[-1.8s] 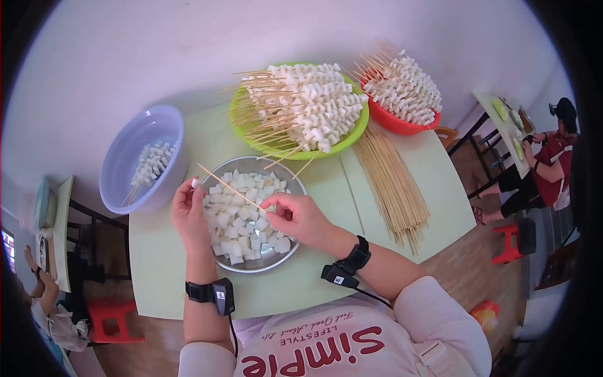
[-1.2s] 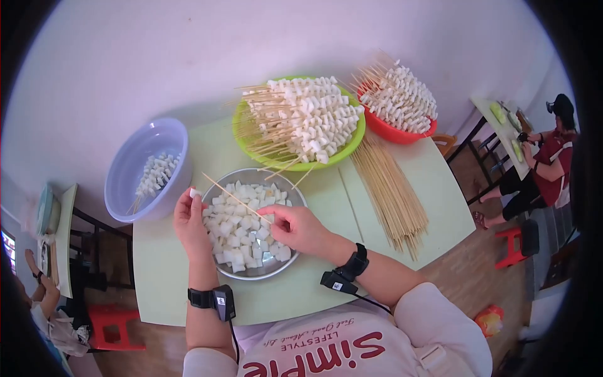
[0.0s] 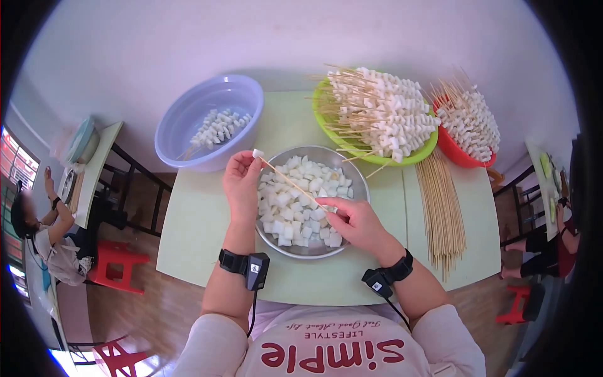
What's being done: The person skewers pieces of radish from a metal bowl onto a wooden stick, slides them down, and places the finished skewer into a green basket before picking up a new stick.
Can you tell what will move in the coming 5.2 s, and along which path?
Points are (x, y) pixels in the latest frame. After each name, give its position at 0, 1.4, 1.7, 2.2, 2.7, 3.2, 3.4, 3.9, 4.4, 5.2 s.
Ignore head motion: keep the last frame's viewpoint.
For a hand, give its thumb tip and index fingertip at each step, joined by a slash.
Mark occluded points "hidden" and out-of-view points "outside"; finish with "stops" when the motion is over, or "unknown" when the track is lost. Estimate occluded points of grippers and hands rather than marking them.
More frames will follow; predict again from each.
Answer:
wooden skewer: (294, 184) (306, 168) (297, 164) (299, 163) (300, 159) (310, 173) (291, 179) (293, 181) (298, 182) (306, 182)
white radish piece: (257, 154) (327, 193) (318, 185) (328, 193) (333, 191) (332, 192) (327, 202) (325, 203) (329, 203) (337, 200)
white radish piece: hidden hidden hidden hidden (276, 195) (278, 158) (258, 153) (250, 153) (257, 155) (295, 174)
left hand: (257, 158)/(254, 154) (324, 200)/(324, 191) (312, 188)/(310, 181) (322, 199)/(321, 189) (282, 205)/(277, 191) (285, 166)/(280, 161) (258, 157)/(256, 152) (250, 156)/(247, 152) (255, 158)/(253, 152) (300, 182)/(297, 173)
right hand: (330, 217)/(319, 202) (332, 204)/(334, 198) (332, 201)/(335, 197) (334, 203)/(336, 200) (338, 199)/(338, 199) (342, 196)/(341, 196) (333, 209)/(335, 207) (333, 209)/(335, 208) (338, 207)/(340, 206) (340, 205)/(342, 205)

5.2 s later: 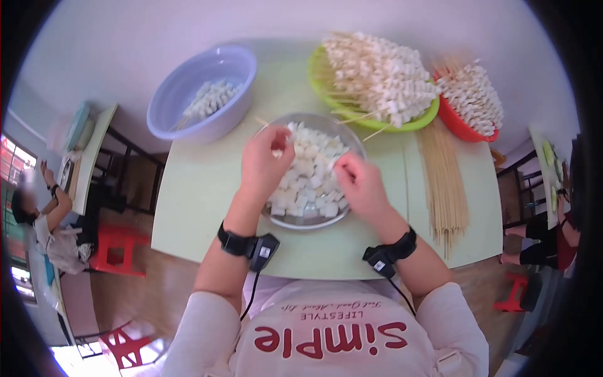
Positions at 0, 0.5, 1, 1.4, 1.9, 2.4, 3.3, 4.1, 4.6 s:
wooden skewer: (300, 146) (302, 134) (297, 126) (300, 124) (293, 133) (291, 120) (261, 145) (305, 129) (320, 120)
white radish piece: (333, 165) (330, 160) (330, 157) (334, 157) (328, 162) (330, 153) (308, 156) (334, 148) (338, 150)
white radish piece: (288, 139) (319, 150) (320, 149) (324, 146) (318, 152) (321, 144) (296, 153) (326, 142) (333, 140)
white radish piece: hidden hidden hidden (275, 164) (255, 122) (306, 153) hidden hidden (308, 147)
left hand: (294, 146)/(291, 138) (316, 157)/(313, 148) (311, 152)/(307, 142) (277, 171)/(272, 160) (255, 128)/(252, 120) (304, 163)/(306, 151) (294, 156)/(294, 144) (309, 155)/(306, 147) (306, 154)/(306, 145)
right hand: (336, 171)/(338, 171) (334, 168)/(337, 166) (331, 166)/(332, 165) (337, 165)/(335, 166) (335, 168)/(335, 168) (319, 160)/(321, 151) (315, 157)/(320, 153) (328, 155)/(327, 147) (322, 154)/(323, 144)

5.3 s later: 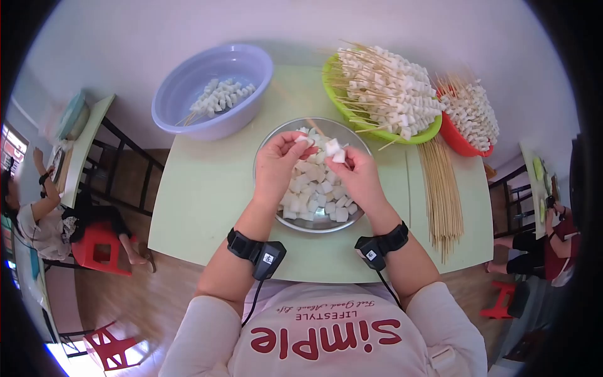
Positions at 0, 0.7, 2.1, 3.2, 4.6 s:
wooden skewer: (309, 122) (301, 155) (309, 139) (307, 151) (306, 159)
white radish piece: (338, 156) (335, 185) (340, 171) (341, 180) (339, 185)
white radish piece: (332, 147) (328, 179) (332, 164) (332, 171) (329, 177)
white radish piece: (303, 140) (257, 122) (322, 151) (324, 162) (321, 170)
white radish piece: hidden hidden hidden (257, 122) (270, 124)
left hand: (304, 142)/(306, 137) (255, 126)/(253, 121) (320, 159)/(315, 152) (258, 127)/(254, 121) (267, 132)/(264, 126)
right hand: (326, 162)/(329, 160) (340, 193)/(340, 197) (345, 180)/(339, 184) (345, 186)/(346, 192) (343, 189)/(340, 196)

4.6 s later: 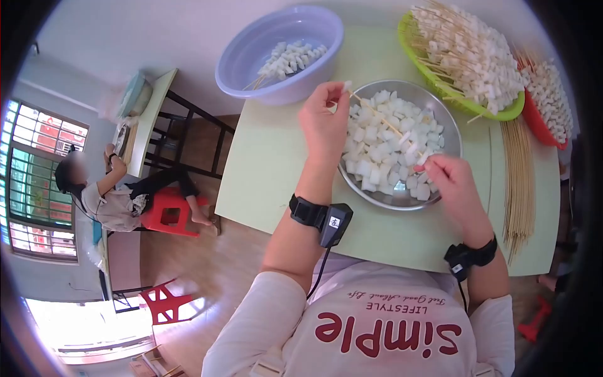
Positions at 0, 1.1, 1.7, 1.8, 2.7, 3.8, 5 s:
wooden skewer: (388, 125) (403, 94) (401, 96) (395, 102) (382, 119) (393, 114) (390, 111)
white radish piece: (423, 158) (432, 138) (435, 143) (429, 146) (422, 155) (429, 145) (421, 150)
white radish piece: (413, 149) (424, 125) (427, 129) (421, 135) (412, 144) (419, 136) (412, 138)
white radish piece: (404, 139) (417, 114) (419, 118) (414, 124) (402, 136) (409, 126) (403, 127)
white radish piece: (347, 86) (412, 103) (413, 109) (408, 114) (394, 128) (401, 118) (396, 118)
white radish piece: hidden hidden (396, 127) (375, 102) (334, 83) (371, 96) (388, 103)
left hand: (344, 94)/(340, 88) (387, 120)/(384, 110) (396, 135)/(390, 126) (382, 111)/(378, 102) (336, 88)/(330, 80) (372, 100)/(367, 93) (382, 107)/(379, 100)
right hand: (427, 164)/(423, 171) (436, 148)/(425, 149) (436, 152)/(429, 151) (433, 156)/(427, 154) (427, 163)/(427, 168) (431, 160)/(427, 163) (425, 160)/(420, 163)

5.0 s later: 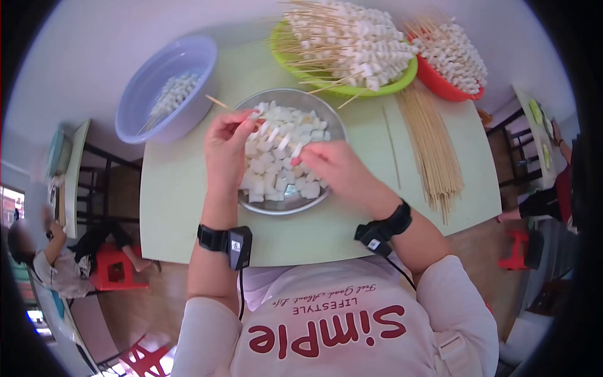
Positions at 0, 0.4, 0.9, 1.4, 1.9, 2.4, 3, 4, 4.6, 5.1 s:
wooden skewer: (256, 123) (264, 107) (270, 106) (257, 127) (257, 128) (259, 129) (259, 118) (262, 118) (268, 112) (257, 131)
white radish piece: (297, 150) (306, 140) (312, 137) (303, 151) (302, 150) (302, 153) (299, 147) (302, 143) (308, 140) (302, 153)
white radish piece: (285, 141) (295, 130) (300, 128) (291, 143) (290, 143) (289, 146) (288, 139) (290, 135) (297, 131) (290, 147)
white radish piece: (273, 134) (285, 121) (290, 120) (280, 138) (280, 138) (279, 141) (277, 131) (280, 129) (287, 125) (279, 141)
white radish piece: (264, 127) (276, 113) (282, 113) (272, 133) (269, 134) (269, 135) (269, 125) (270, 123) (277, 118) (269, 135)
white radish piece: (254, 116) (263, 103) (269, 104) (258, 127) (257, 128) (257, 128) (257, 116) (258, 113) (266, 107) (257, 129)
white radish piece: hidden (247, 180) (253, 118) (210, 107) (211, 107) (218, 108) (248, 110) (246, 109) (255, 102) (244, 125)
white radish piece: hidden hidden hidden hidden hidden hidden hidden hidden (243, 121) (209, 109)
left hand: (249, 121)/(246, 115) (244, 182)/(241, 171) (253, 121)/(253, 119) (208, 113)/(207, 108) (210, 113)/(208, 108) (218, 113)/(215, 108) (245, 119)/(238, 115) (247, 119)/(238, 115) (249, 128)/(242, 122) (208, 114)/(206, 111)
right hand: (303, 158)/(300, 162) (309, 149)/(300, 152) (317, 146)/(318, 149) (310, 156)/(311, 158) (307, 156)/(311, 161) (307, 160)/(312, 167) (305, 152)/(301, 162) (307, 153)/(313, 158) (314, 148)/(311, 151) (308, 158)/(313, 165)

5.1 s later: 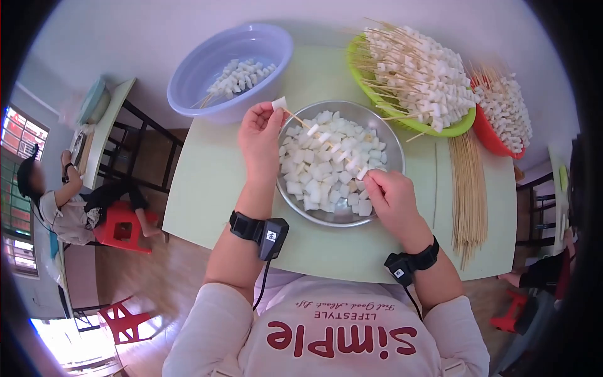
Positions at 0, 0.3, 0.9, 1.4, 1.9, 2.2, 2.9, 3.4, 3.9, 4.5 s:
wooden skewer: (324, 139) (323, 140) (332, 137) (328, 131) (350, 117) (343, 120) (324, 139) (324, 138) (326, 140) (336, 126)
white radish piece: (362, 172) (362, 172) (370, 167) (367, 163) (379, 154) (375, 157) (364, 168) (364, 168) (362, 173) (370, 163)
white radish piece: (352, 164) (351, 164) (360, 158) (358, 151) (372, 144) (368, 146) (354, 161) (354, 160) (352, 164) (362, 153)
white radish piece: (343, 156) (342, 156) (351, 150) (349, 144) (365, 133) (360, 137) (345, 153) (345, 152) (344, 155) (355, 142)
white radish piece: (334, 147) (334, 147) (342, 144) (339, 138) (359, 124) (354, 128) (336, 145) (336, 145) (336, 147) (347, 134)
white radish piece: (324, 138) (324, 138) (329, 134) (326, 128) (348, 111) (343, 117) (325, 135) (325, 136) (325, 136) (336, 123)
white radish piece: (313, 130) (313, 130) (319, 126) (316, 120) (339, 101) (333, 108) (313, 128) (313, 129) (315, 128) (327, 113)
white radish piece: (279, 104) (280, 104) (300, 110) (305, 112) (330, 92) (324, 99) (304, 122) (304, 122) (305, 120) (317, 105)
white radish piece: hidden hidden hidden hidden hidden (305, 153) (281, 107) (279, 106) (295, 110) (307, 95)
left hand: (278, 108)/(275, 104) (278, 110)/(274, 105) (300, 118)/(292, 112) (305, 121)/(297, 118) (297, 157)/(297, 145) (301, 157)/(303, 146) (278, 111)/(277, 108) (277, 111)/(272, 108) (293, 119)/(289, 115) (302, 128)/(295, 119)
right hand: (366, 179)/(368, 187) (366, 178)/(368, 184) (375, 172)/(376, 177) (372, 170)/(371, 168) (381, 164)/(378, 163) (379, 166)/(377, 164) (369, 175)/(367, 175) (369, 174)/(367, 176) (365, 180)/(366, 184) (371, 172)/(370, 173)

